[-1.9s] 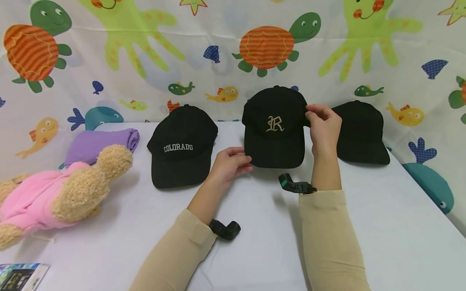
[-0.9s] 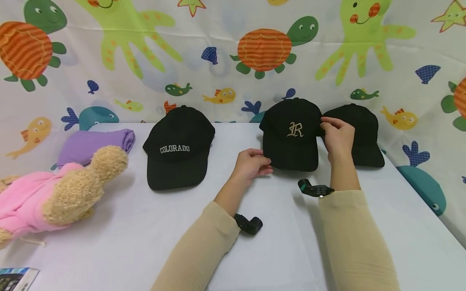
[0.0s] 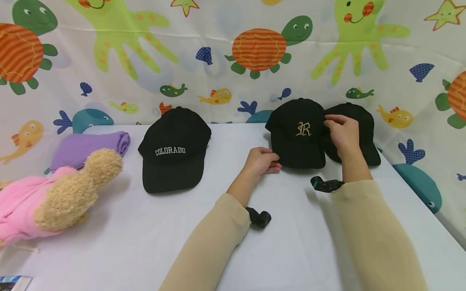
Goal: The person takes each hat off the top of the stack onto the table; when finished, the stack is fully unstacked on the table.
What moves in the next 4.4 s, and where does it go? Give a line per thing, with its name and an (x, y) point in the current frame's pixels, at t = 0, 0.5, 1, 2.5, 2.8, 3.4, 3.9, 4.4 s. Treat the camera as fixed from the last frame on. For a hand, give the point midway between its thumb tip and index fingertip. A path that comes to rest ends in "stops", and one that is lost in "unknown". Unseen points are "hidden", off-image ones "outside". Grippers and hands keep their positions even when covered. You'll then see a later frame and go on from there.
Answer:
left hand: (273, 155) (275, 153) (274, 151) (274, 150) (275, 150) (274, 147) (269, 146) (260, 146)
right hand: (324, 117) (319, 116) (315, 115) (315, 110) (320, 111) (312, 110) (302, 109) (287, 112)

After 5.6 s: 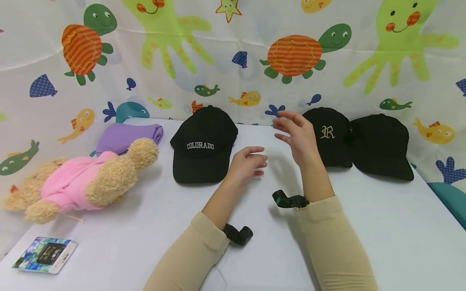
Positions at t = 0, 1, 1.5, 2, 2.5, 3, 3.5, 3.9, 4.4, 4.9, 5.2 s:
left hand: (262, 153) (240, 152) (214, 140) (203, 150) (186, 161) (177, 164) (174, 163) (175, 162) (178, 163) (181, 158) (181, 157)
right hand: (277, 114) (252, 117) (240, 120) (232, 124) (230, 129) (227, 132) (224, 134) (223, 135) (227, 135) (232, 133) (232, 129)

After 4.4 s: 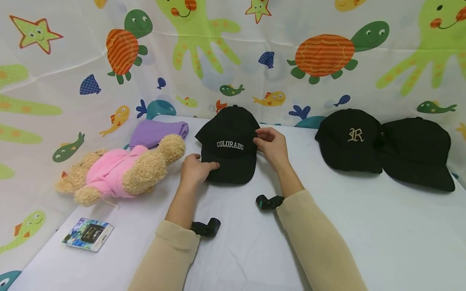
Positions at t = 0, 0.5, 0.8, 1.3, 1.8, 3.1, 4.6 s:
black Colorado cap: (229, 144) (232, 142) (233, 141) (234, 138) (240, 134) (272, 125) (296, 135)
left hand: (203, 160) (205, 155) (206, 154) (207, 152) (212, 147) (242, 140) (269, 152)
right hand: (251, 135) (255, 133) (256, 129) (259, 122) (265, 118) (300, 107) (321, 118)

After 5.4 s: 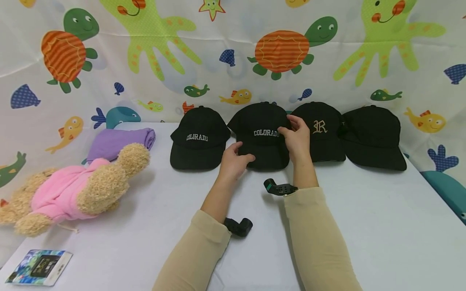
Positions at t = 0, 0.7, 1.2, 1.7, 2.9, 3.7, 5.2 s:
left hand: (243, 149) (247, 148) (247, 148) (244, 148) (202, 141) (168, 149) unknown
right hand: (281, 120) (277, 119) (280, 118) (281, 114) (232, 112) (221, 120) unknown

